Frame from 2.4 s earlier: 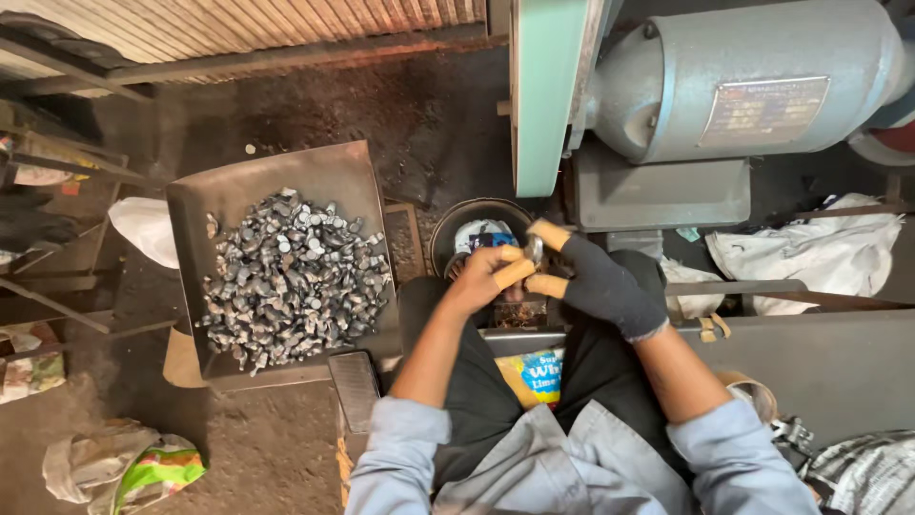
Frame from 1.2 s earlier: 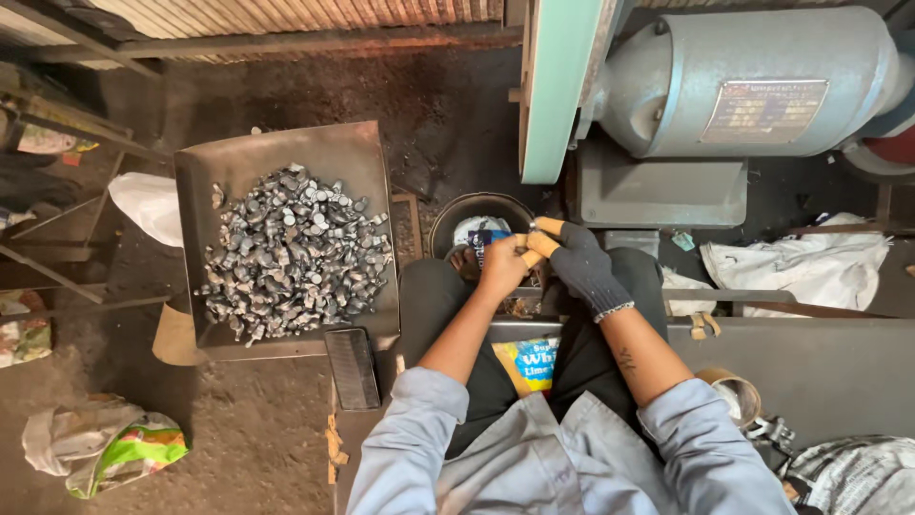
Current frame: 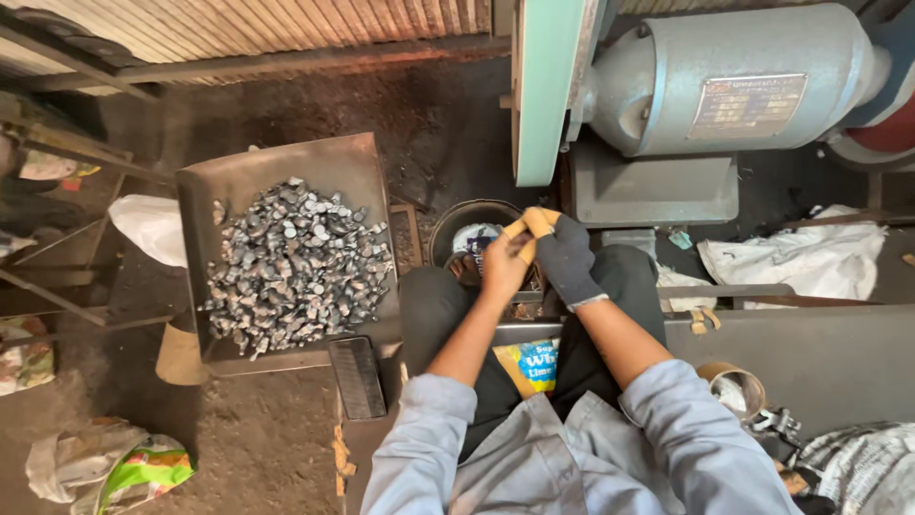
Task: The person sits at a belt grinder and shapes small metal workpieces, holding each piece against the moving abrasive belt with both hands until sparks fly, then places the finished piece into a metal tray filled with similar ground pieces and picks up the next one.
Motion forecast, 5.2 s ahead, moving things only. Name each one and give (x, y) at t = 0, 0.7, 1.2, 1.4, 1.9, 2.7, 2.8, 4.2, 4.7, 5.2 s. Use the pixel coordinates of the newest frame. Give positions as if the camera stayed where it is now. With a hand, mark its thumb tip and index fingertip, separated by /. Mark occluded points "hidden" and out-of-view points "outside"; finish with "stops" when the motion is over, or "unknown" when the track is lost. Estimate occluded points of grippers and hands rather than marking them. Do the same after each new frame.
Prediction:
small shiny metal workpiece: (525, 229) (522, 246) (522, 217) (509, 189) hidden hidden hidden hidden hidden hidden
small shiny metal workpiece: hidden hidden hidden hidden hidden (414, 204) (487, 243) (536, 236) (532, 238) (499, 198)
left hand: (534, 239)/(528, 222) (523, 257)/(509, 232) (518, 223)/(517, 213) (504, 185)/(503, 176) (456, 218)/(440, 210) (413, 211)/(389, 190) (470, 242)/(462, 222) (536, 251)/(543, 255) (539, 251)/(526, 225) (498, 215)/(501, 214)
right hand: (531, 216)/(530, 216) (544, 239)/(533, 236) (530, 223)/(517, 215) (514, 205)/(498, 190) (500, 246)/(517, 217) (484, 288)/(482, 263) (497, 256)/(484, 249) (532, 263)/(529, 227) (542, 226)/(530, 225) (504, 233)/(494, 210)

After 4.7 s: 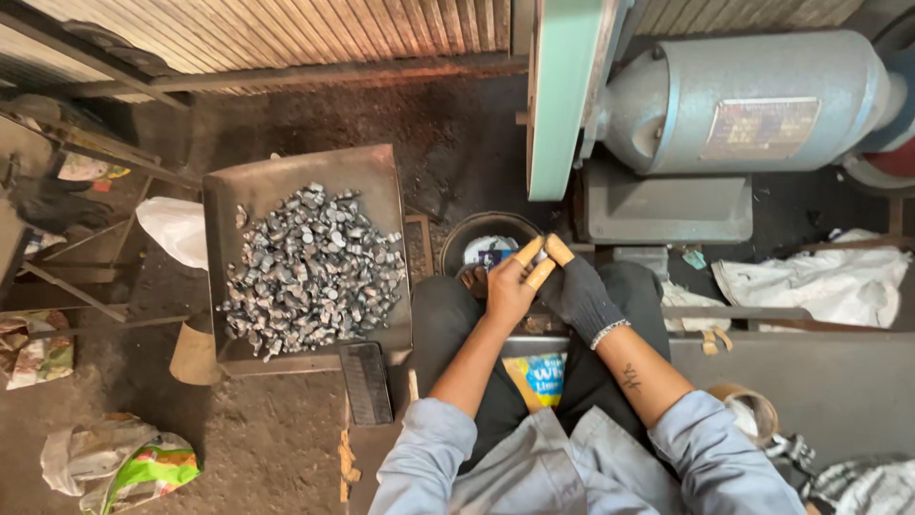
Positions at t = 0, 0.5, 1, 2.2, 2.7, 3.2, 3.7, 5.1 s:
small shiny metal workpiece: (542, 250) (511, 210) (538, 209) (537, 226) (508, 206) hidden hidden hidden
small shiny metal workpiece: hidden hidden hidden hidden hidden hidden (533, 271) (528, 214)
left hand: (549, 264)/(537, 237) (509, 227)/(513, 225) (553, 228)/(554, 229) (529, 238)/(529, 226) (499, 197)/(504, 197) (365, 184)/(356, 167) (545, 287)/(556, 288) (524, 219)/(522, 205)
right hand: (552, 238)/(541, 237) (514, 244)/(505, 221) (536, 213)/(530, 221) (547, 227)/(536, 221) (515, 238)/(504, 206) (495, 323)/(496, 292) (542, 282)/(529, 274) (530, 229)/(517, 220)

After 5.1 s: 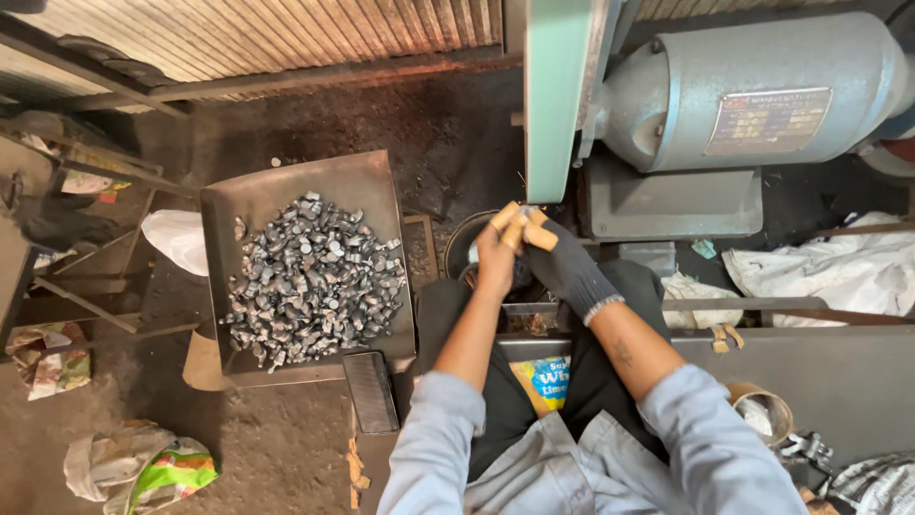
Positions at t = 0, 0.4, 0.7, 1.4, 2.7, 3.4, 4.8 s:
small shiny metal workpiece: (526, 213) (527, 232) (545, 213) (541, 235) hidden hidden hidden
small shiny metal workpiece: hidden hidden hidden hidden hidden (522, 249) (553, 248)
left hand: (523, 218)/(521, 204) (527, 255)/(526, 242) (554, 241)/(557, 236) (542, 252)/(548, 238) (379, 202)/(364, 186) (523, 255)/(513, 233) (552, 277)/(534, 245)
right hand: (528, 230)/(516, 221) (526, 252)/(524, 227) (544, 230)/(538, 232) (549, 231)/(538, 224) (503, 331)/(486, 308) (530, 252)/(515, 247) (565, 243)/(548, 243)

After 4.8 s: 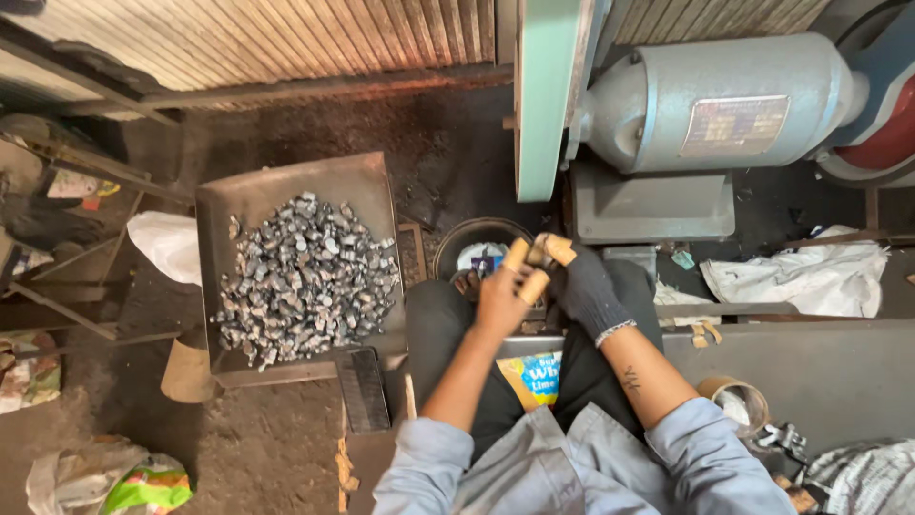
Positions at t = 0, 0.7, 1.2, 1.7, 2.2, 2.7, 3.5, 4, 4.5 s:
small shiny metal workpiece: (540, 249) (514, 227) (532, 209) (535, 240) (512, 206) hidden hidden hidden hidden
small shiny metal workpiece: hidden hidden hidden hidden hidden hidden (522, 284) (535, 220) (539, 263)
left hand: (540, 277)/(523, 246) (517, 254)/(513, 240) (541, 230)/(544, 229) (530, 249)/(537, 238) (506, 197)/(505, 189) (354, 206)/(340, 183) (544, 303)/(554, 299) (526, 224)/(535, 222) (531, 267)/(528, 251)
right hand: (552, 243)/(536, 244) (521, 236)/(515, 217) (527, 215)/(531, 221) (536, 225)/(526, 236) (504, 234)/(498, 207) (483, 311)/(487, 276) (543, 279)/(521, 285) (520, 214)/(519, 220) (527, 271)/(537, 250)

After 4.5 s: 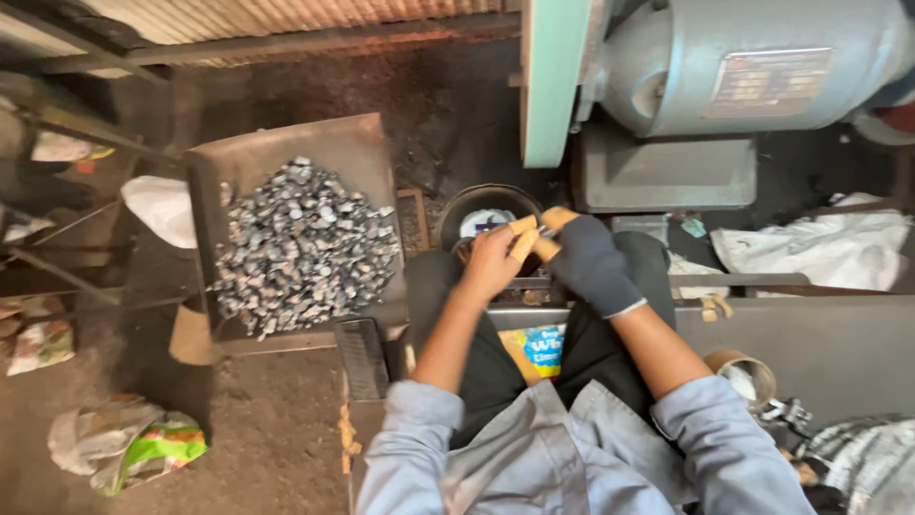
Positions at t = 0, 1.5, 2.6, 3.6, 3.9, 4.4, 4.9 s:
small shiny metal workpiece: (545, 230) (546, 188) hidden hidden hidden hidden hidden
small shiny metal workpiece: hidden hidden hidden (545, 226) (541, 188) (533, 223) (538, 205)
left hand: (536, 235)/(534, 218) (549, 210)/(540, 198) (373, 206)/(374, 197) (538, 238)/(542, 247) (533, 197)/(540, 195) (531, 243)/(535, 244) (532, 219)/(526, 199)
right hand: (531, 239)/(542, 217) (529, 197)/(548, 186) (494, 263)/(502, 233) (548, 237)/(535, 232) (526, 202)/(524, 195) (536, 245)/(543, 200) (542, 213)/(527, 210)

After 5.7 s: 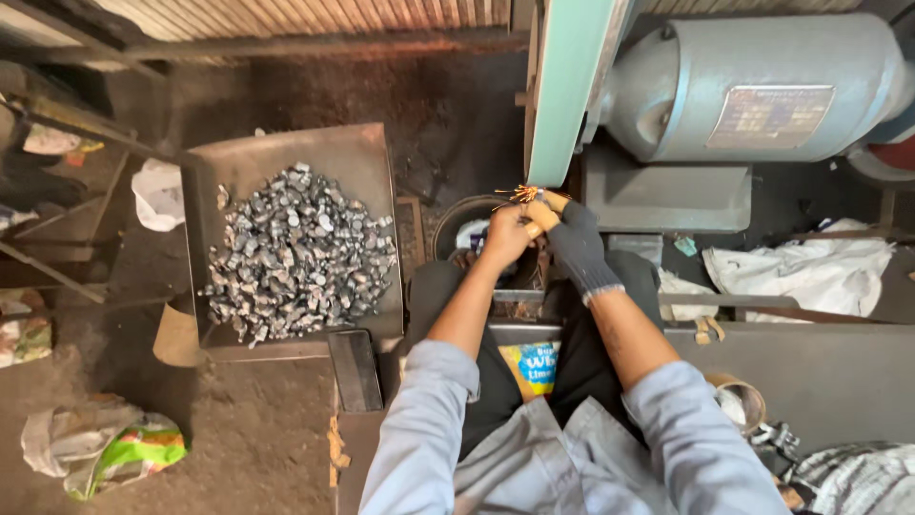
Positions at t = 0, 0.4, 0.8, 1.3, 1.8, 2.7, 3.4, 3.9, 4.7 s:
small shiny metal workpiece: (538, 196) (540, 203) (527, 217) (527, 212) (502, 192) hidden hidden hidden hidden
small shiny metal workpiece: hidden hidden hidden hidden hidden (543, 258) (535, 195) (546, 241) (535, 226)
left hand: (544, 225)/(548, 218) (544, 226)/(540, 220) (520, 234)/(524, 222) (520, 224)/(518, 213) (493, 189)/(487, 175) (526, 269)/(534, 254) (532, 195)/(536, 200) (536, 250)/(532, 230) (535, 254)/(531, 241)
right hand: (539, 208)/(533, 210) (530, 211)/(537, 205) (537, 220)/(525, 217) (536, 216)/(522, 210) (508, 227)/(496, 198) (532, 269)/(521, 256) (518, 196)/(519, 203) (535, 249)/(540, 230) (534, 238)/(537, 220)

